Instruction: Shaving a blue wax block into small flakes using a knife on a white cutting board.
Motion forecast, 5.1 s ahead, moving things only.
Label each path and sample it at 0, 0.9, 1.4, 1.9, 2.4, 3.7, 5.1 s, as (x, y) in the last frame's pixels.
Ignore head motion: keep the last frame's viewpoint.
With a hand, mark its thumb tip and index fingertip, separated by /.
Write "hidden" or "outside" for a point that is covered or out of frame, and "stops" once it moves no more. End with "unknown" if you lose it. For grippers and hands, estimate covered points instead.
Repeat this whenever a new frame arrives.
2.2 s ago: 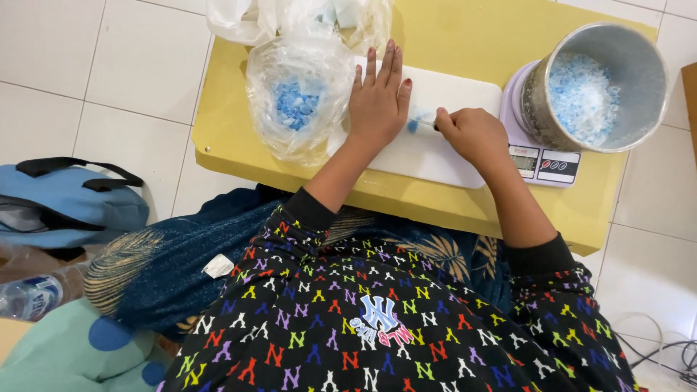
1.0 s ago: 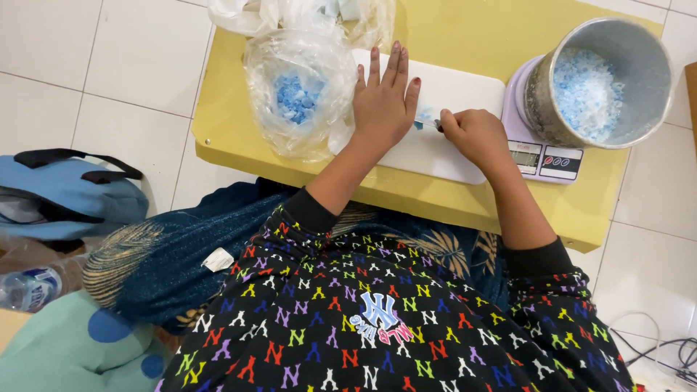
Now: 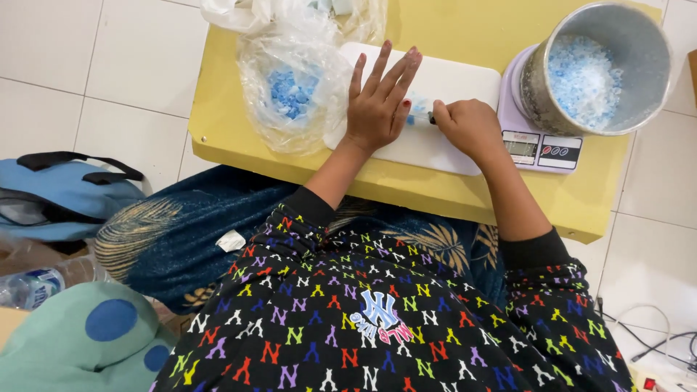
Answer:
red-handled knife: (423, 117) (420, 118) (418, 117) (407, 120) (409, 121) (421, 121) (418, 120)
left hand: (406, 96)/(418, 59) (403, 96)/(407, 61) (400, 88)/(405, 51) (400, 89)/(403, 57) (403, 92)/(398, 60) (408, 84)/(412, 46) (402, 91)/(404, 60)
right hand: (437, 102)/(458, 133) (437, 109)/(461, 131) (431, 101)/(444, 134) (412, 122)/(449, 138) (418, 119)/(436, 142) (432, 107)/(436, 135) (428, 108)/(441, 142)

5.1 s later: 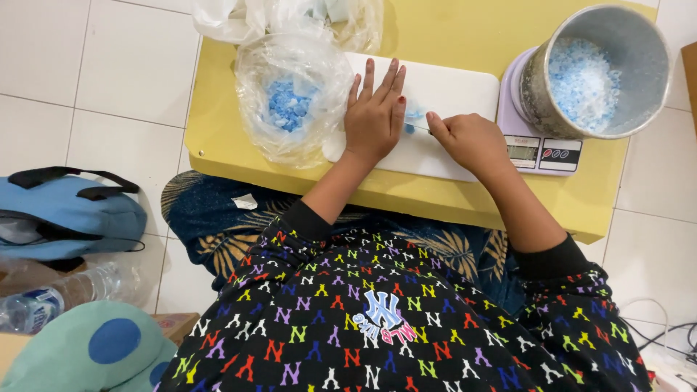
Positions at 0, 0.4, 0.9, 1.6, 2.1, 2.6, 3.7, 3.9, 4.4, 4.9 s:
left hand: (401, 99)/(403, 68) (401, 89)/(395, 60) (364, 67)/(368, 46) (400, 92)/(391, 62) (401, 87)/(390, 56) (399, 82)/(391, 50) (397, 84)/(392, 53) (399, 80)/(394, 46) (400, 82)/(392, 57) (403, 84)/(394, 54)
right hand: (429, 115)/(442, 148) (434, 112)/(444, 143) (430, 119)/(441, 149) (428, 119)/(450, 154) (430, 117)/(441, 149) (429, 112)/(448, 147) (431, 119)/(461, 146) (434, 117)/(458, 149) (432, 118)/(446, 153) (435, 118)/(447, 151)

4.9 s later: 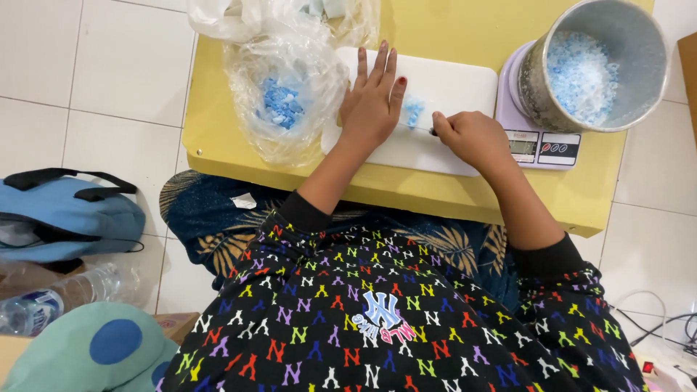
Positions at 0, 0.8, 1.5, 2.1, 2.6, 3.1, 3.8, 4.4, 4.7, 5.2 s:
left hand: (403, 81)/(394, 51) (405, 78)/(403, 44) (404, 95)/(399, 65) (407, 79)/(398, 47) (410, 78)/(403, 42) (406, 78)/(399, 46) (403, 83)/(395, 53) (403, 90)/(396, 57) (399, 87)/(399, 54) (407, 118)/(388, 75)
right hand: (435, 115)/(448, 148) (437, 113)/(453, 146) (434, 119)/(440, 143) (436, 110)/(461, 139) (438, 111)/(451, 143) (441, 111)/(460, 138) (441, 116)/(452, 146) (439, 120)/(457, 149) (441, 117)/(451, 148) (448, 132)/(453, 163)

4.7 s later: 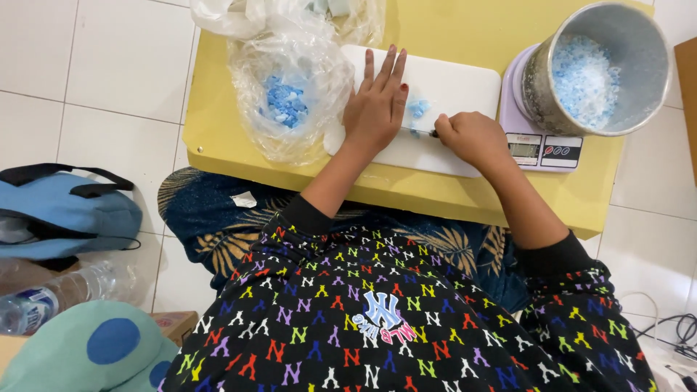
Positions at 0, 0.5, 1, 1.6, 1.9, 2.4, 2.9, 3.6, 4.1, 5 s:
red-handled knife: (419, 131) (423, 141) (429, 122) (423, 116) stops
left hand: (402, 87)/(402, 54) (410, 118)/(393, 75) (407, 127)/(406, 87) (284, 113)/(248, 77) (274, 99)/(227, 48) (301, 114)/(300, 89) (287, 93)/(276, 85) (287, 99)/(277, 90) (298, 99)/(278, 86) (290, 104)/(295, 79)
right hand: (443, 117)/(453, 148) (450, 133)/(455, 163) (457, 119)/(458, 150) (458, 116)/(454, 151) (458, 116)/(455, 151) (458, 114)/(455, 148) (458, 114)/(454, 150) stops

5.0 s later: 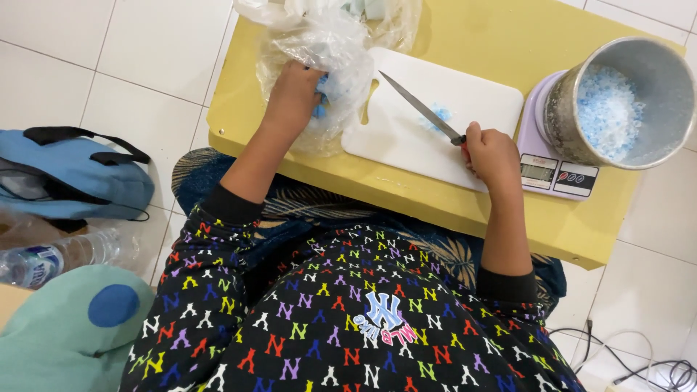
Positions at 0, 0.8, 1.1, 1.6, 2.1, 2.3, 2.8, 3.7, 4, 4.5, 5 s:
red-handled knife: (442, 125) (446, 127) (450, 122) (460, 117) (456, 120) (441, 126) (436, 130) (442, 123) (443, 121) (437, 131) (438, 123)
handful of blue wax pieces: (321, 82) (327, 84) (427, 120) (430, 123) stops
left hand: (314, 96)/(322, 73) (341, 95)/(346, 93) (426, 129)/(425, 120) (416, 125)/(432, 116) (427, 111)/(439, 94) (446, 85)/(456, 53) (431, 88)/(426, 55) (445, 79)/(428, 48) (443, 77)/(430, 45) (436, 87)/(425, 54) (437, 74)/(429, 40)
right hand: (475, 125)/(467, 163) (478, 128)/(469, 166) (477, 125)/(471, 162) (475, 124)/(473, 154) (472, 122)/(473, 151) (455, 120)/(456, 143) (459, 121)/(467, 149) (466, 111)/(473, 140) (466, 109)/(474, 144) (460, 119)/(467, 154) (463, 112)/(459, 148)

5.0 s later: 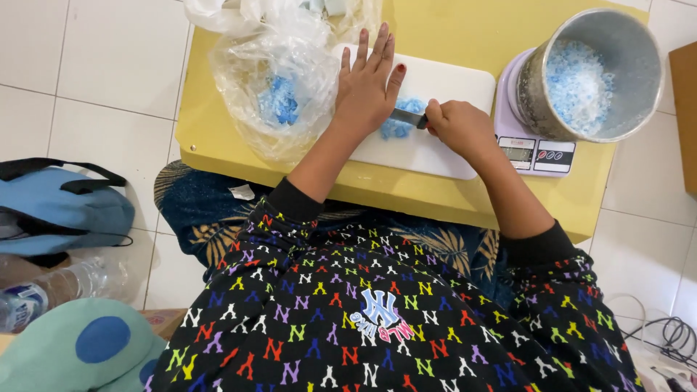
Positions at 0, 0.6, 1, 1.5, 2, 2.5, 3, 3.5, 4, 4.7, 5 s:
red-handled knife: (411, 118) (410, 127) (410, 133) (409, 129) (415, 135) (420, 125) (423, 122) (422, 121) (427, 111) (420, 115) (419, 118)
left hand: (403, 69)/(391, 34) (401, 80)/(389, 45) (401, 86)/(386, 50) (400, 82)/(387, 48) (407, 86)/(392, 48) (410, 77)/(389, 43) (405, 72)/(389, 37) (407, 73)/(389, 38) (407, 59)/(391, 21) (401, 66)/(385, 31) (399, 70)/(379, 35)
right hand: (434, 104)/(434, 140) (430, 113)/(441, 145) (431, 118)/(442, 151) (430, 115)/(439, 150) (440, 125)/(448, 158) (445, 110)/(458, 145) (447, 108)/(463, 142) (446, 106)/(461, 139) (451, 95)/(467, 130) (443, 100)/(454, 132) (444, 103)/(445, 136)

